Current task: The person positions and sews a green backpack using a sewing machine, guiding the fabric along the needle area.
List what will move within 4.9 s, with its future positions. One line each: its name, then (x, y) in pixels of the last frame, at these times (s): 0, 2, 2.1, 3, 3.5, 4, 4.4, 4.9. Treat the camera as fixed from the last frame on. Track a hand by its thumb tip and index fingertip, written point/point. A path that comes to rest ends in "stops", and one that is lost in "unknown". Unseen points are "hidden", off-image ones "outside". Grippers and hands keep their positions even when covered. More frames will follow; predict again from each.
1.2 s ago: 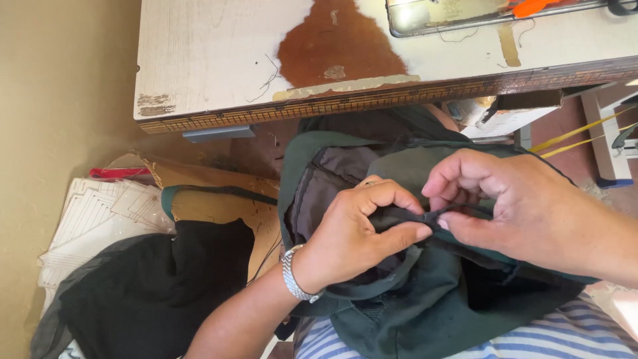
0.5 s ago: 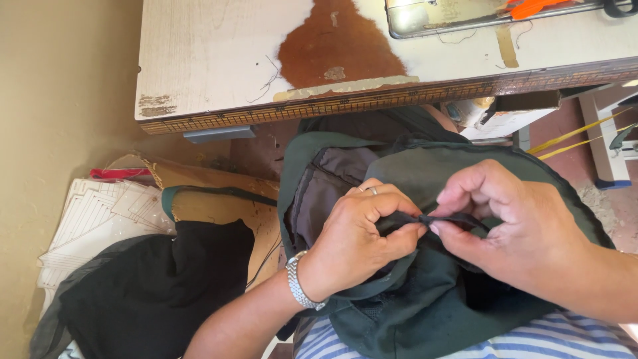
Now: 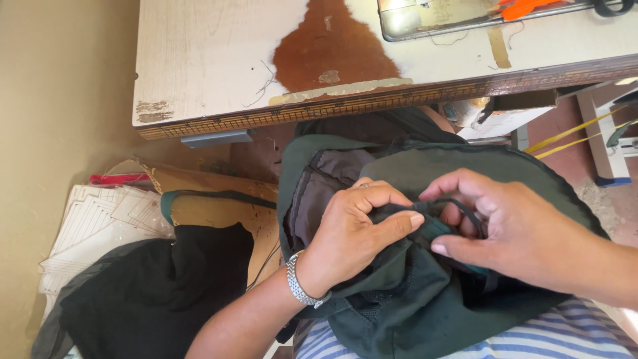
green and black Nike backpack: (419, 249) (288, 35) (298, 56) (315, 64) (314, 65) (319, 42) (315, 45) (311, 59)
left hand: (420, 216)/(412, 213) outside outside (394, 3)/(396, 10) outside outside outside outside/(412, 8)

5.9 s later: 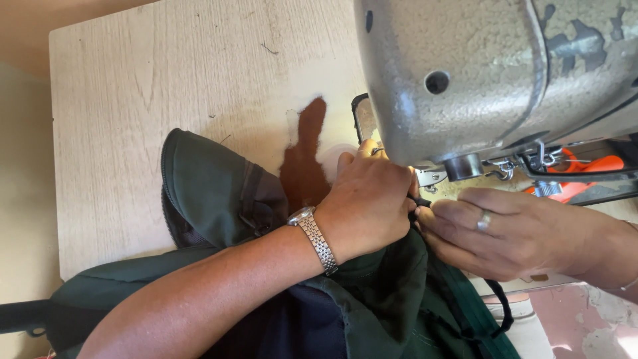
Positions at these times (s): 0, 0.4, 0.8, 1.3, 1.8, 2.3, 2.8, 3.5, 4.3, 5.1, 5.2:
green and black Nike backpack: (304, 309) (302, 325) (301, 315) (293, 293) (304, 275) (283, 292) (262, 270) (251, 269) (264, 257) (252, 248) (253, 250)
left hand: (404, 200)/(407, 213) (394, 281)/(394, 212) (397, 222)/(401, 198) (406, 199)/(399, 170) (405, 190)/(377, 176) (155, 321)/(129, 279) (220, 207)/(184, 178) (449, 290)/(467, 219) (439, 252)/(429, 218) (436, 227)/(451, 206) (438, 225)/(449, 205)
right hand: (445, 234)/(431, 227) (436, 232)/(430, 231) (454, 226)/(432, 216) (480, 182)/(445, 177) (471, 201)/(461, 213) (459, 218)/(430, 194) (463, 227)/(440, 197) (462, 274)/(451, 209) (473, 237)/(457, 213) (477, 198)/(473, 178) (458, 187)/(467, 175)

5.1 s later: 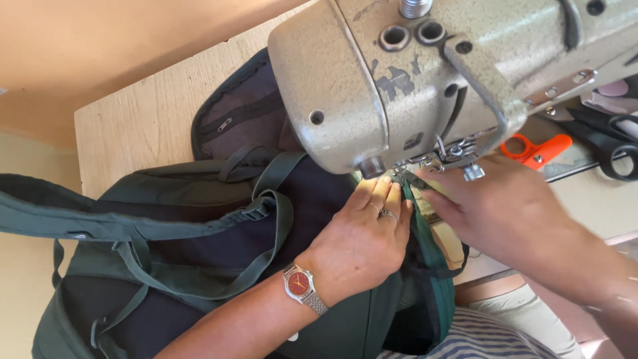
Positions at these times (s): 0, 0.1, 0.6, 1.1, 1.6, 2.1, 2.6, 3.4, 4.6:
green and black Nike backpack: (244, 264) (246, 266) (243, 267) (251, 273) (276, 280) (278, 277) (285, 271) (257, 269) (251, 265)
left hand: (399, 222)/(409, 202) (400, 220)/(407, 201) (394, 220)/(401, 206) (398, 209)/(407, 203) (419, 211)/(416, 206) (416, 209)/(424, 203) (407, 208)/(420, 202) (397, 206)/(401, 207) (400, 203)/(404, 200)
right hand: (435, 192)/(427, 174) (420, 184)/(424, 173) (450, 182)/(438, 198) (405, 172)/(440, 178) (423, 173)/(439, 168) (443, 188)/(445, 175) (432, 197)/(440, 210) (422, 202)/(418, 174) (426, 186)/(427, 192)

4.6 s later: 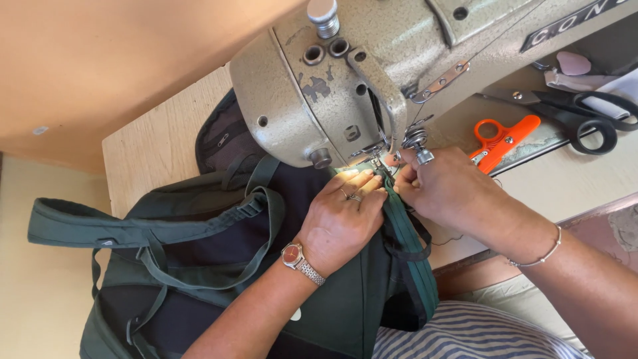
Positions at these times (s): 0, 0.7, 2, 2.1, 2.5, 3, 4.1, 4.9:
green and black Nike backpack: (249, 257) (248, 258) (247, 259) (245, 260) (247, 258) (242, 268) (242, 262) (243, 259)
left hand: (378, 193)/(382, 191) (383, 192)/(385, 196) (370, 191)/(381, 200) (367, 192)/(380, 201) (371, 189)/(380, 199) (366, 189)/(367, 215) (370, 187)/(371, 203) (366, 186)/(371, 200)
right hand: (405, 176)/(408, 182) (406, 191)/(396, 174) (410, 198)/(392, 181) (411, 201)/(391, 179) (409, 204)/(392, 189) (403, 208)/(392, 191) (403, 201)/(394, 184) (403, 199)/(393, 181)

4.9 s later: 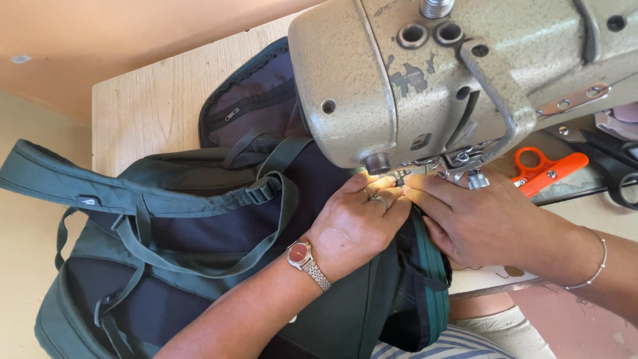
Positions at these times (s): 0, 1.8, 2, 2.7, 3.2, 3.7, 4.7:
green and black Nike backpack: (239, 249) (250, 245) (247, 244) (243, 245) (255, 248) (258, 253) (246, 244)
left hand: (391, 194)/(392, 210) (401, 194)/(399, 194) (403, 195)/(399, 194) (400, 195)/(394, 194) (384, 200)/(408, 198) (404, 203)/(410, 197) (392, 208)/(403, 200)
right hand: (425, 215)/(417, 193) (591, 226)/(576, 213) (598, 217)/(585, 204) unknown

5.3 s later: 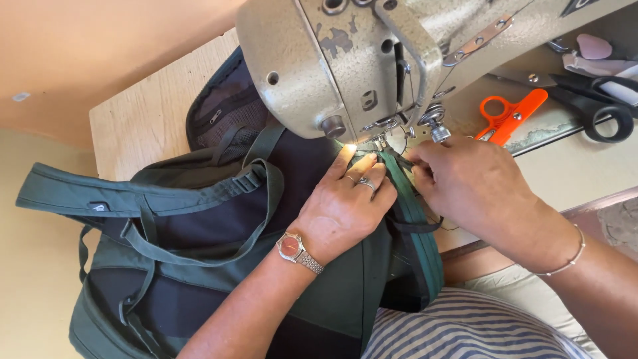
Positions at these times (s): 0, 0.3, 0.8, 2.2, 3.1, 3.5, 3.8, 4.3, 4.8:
green and black Nike backpack: (249, 239) (251, 239) (250, 240) (250, 240) (243, 237) (241, 234) (241, 235) (241, 235) (252, 267)
left hand: (376, 175)/(383, 183) (375, 175)/(379, 186) (380, 178)/(391, 173) (380, 184)/(385, 182) (379, 173)/(385, 167) (362, 169)/(377, 171) (360, 166)/(374, 172) (378, 171)/(382, 165) (444, 321)/(429, 288)
right hand: (420, 167)/(417, 159) (427, 184)/(407, 166) (424, 192)/(399, 159) (421, 211)/(413, 196) (415, 157)/(408, 157) (410, 160)/(413, 158) (414, 157)/(414, 157) (419, 183)/(424, 174) (422, 240)/(424, 213)

